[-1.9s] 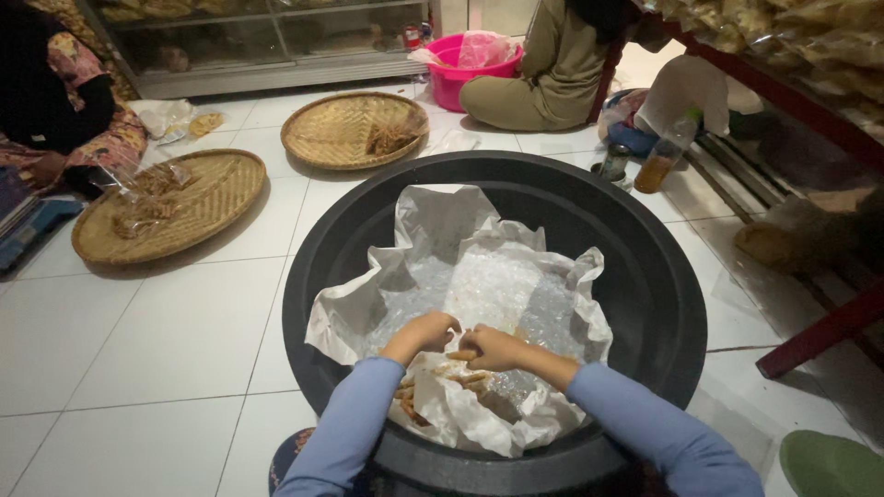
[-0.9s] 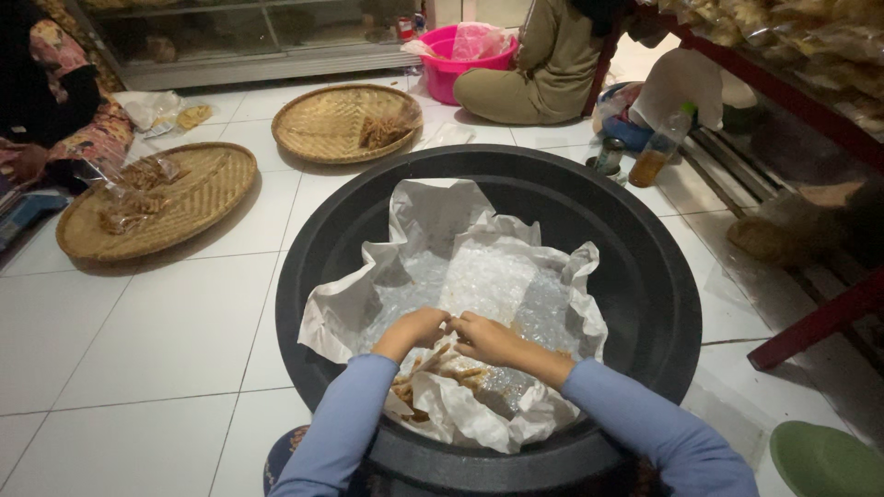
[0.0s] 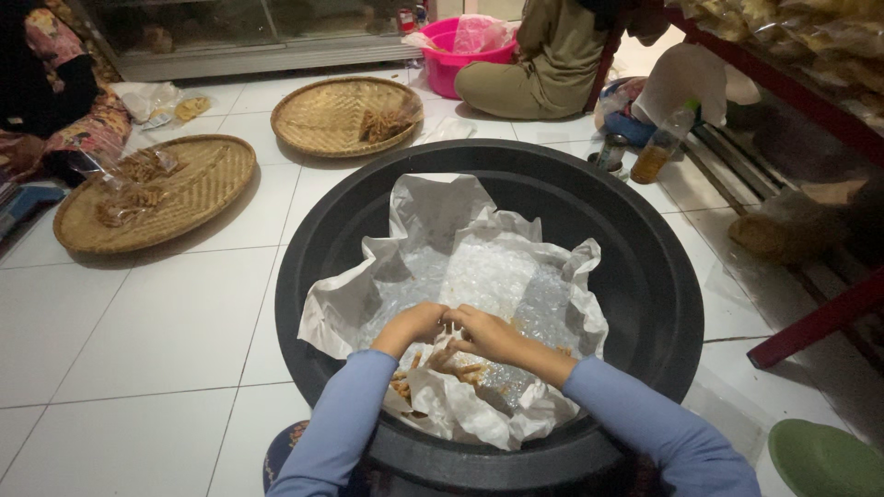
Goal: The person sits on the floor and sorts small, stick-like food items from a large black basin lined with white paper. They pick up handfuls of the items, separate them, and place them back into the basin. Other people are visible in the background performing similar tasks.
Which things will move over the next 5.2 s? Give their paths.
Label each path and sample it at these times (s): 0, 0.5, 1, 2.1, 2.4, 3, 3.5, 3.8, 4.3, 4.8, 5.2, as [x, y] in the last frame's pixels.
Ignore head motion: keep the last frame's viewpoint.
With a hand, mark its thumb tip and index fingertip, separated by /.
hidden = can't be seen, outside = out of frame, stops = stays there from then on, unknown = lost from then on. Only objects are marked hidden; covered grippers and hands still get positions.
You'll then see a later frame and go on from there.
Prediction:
left hand: [440, 327]/[451, 325] [442, 327]/[449, 325] [440, 327]/[447, 323] [436, 332]/[449, 321] [438, 331]/[450, 323] [436, 324]/[447, 318] [432, 323]/[444, 318] [430, 324]/[442, 317] [430, 327]/[442, 318] [433, 325]/[436, 315] [433, 330]/[437, 323]
right hand: [452, 345]/[444, 320] [456, 345]/[444, 322] [460, 346]/[450, 329] [470, 306]/[465, 301] [499, 337]/[496, 325] [475, 438]/[473, 423] [482, 408]/[482, 399] [488, 397]/[486, 388] [474, 374]/[467, 369] [447, 329]/[445, 316] [451, 350]/[441, 327]

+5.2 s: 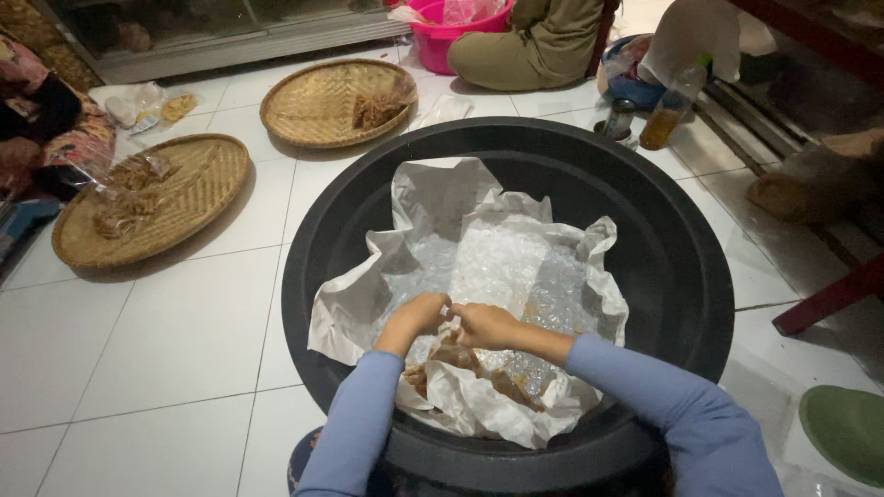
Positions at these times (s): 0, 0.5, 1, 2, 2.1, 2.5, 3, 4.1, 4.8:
left hand: [443, 322]/[446, 314] [436, 318]/[446, 303] [438, 319]/[448, 304] [429, 319]/[439, 306] [429, 318]/[437, 305] [429, 319]/[437, 305] [429, 318]/[439, 306] [428, 317]/[435, 305] [414, 318]/[425, 305]
right hand: [463, 342]/[451, 319] [493, 299]/[479, 279] [498, 416]/[483, 392] [473, 347]/[467, 344] [468, 329]/[466, 329] [469, 319]/[472, 310] [487, 314]/[485, 315] [464, 336]/[442, 326] [470, 302]/[461, 279]

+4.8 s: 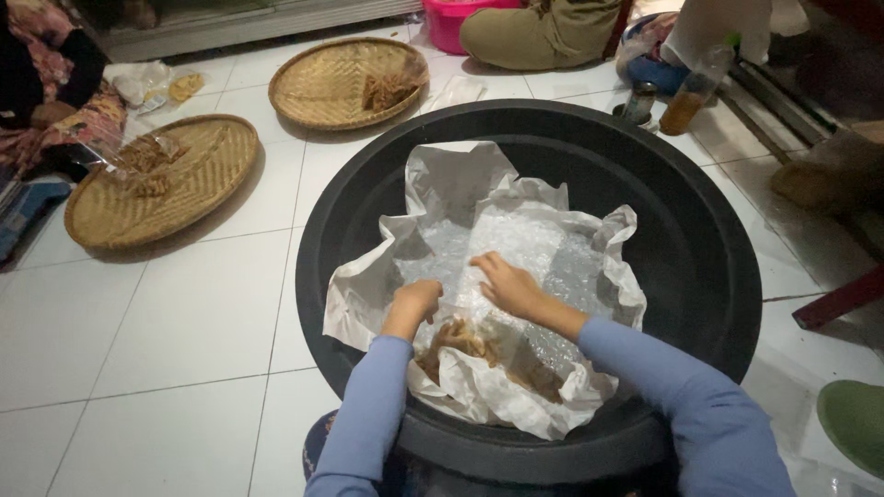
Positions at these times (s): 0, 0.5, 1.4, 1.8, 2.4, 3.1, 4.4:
right hand: [484, 291]/[476, 268] [509, 397]/[496, 383] [535, 399]/[526, 394] [507, 367]/[504, 366] [472, 328]/[461, 329] [465, 317]/[456, 312] [464, 376]/[443, 354]

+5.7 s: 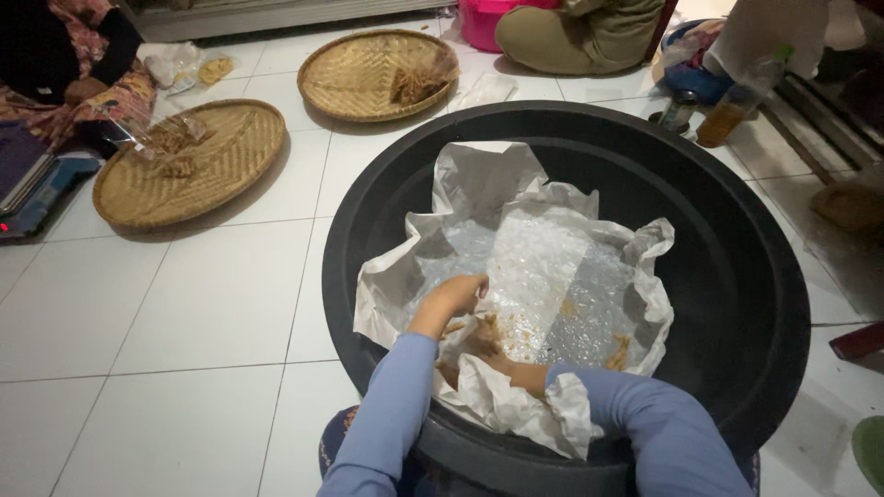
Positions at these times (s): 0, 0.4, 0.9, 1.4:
small clear plastic bag of snack sticks: [479, 330] [472, 322] [473, 322] [502, 324]
left hand: [469, 304]/[479, 294] [464, 289]/[473, 280] [469, 299]/[474, 280] [492, 300]/[504, 281]
right hand: [487, 389]/[471, 378] [492, 371]/[477, 361] [513, 346]/[507, 344] [515, 283]/[514, 279]

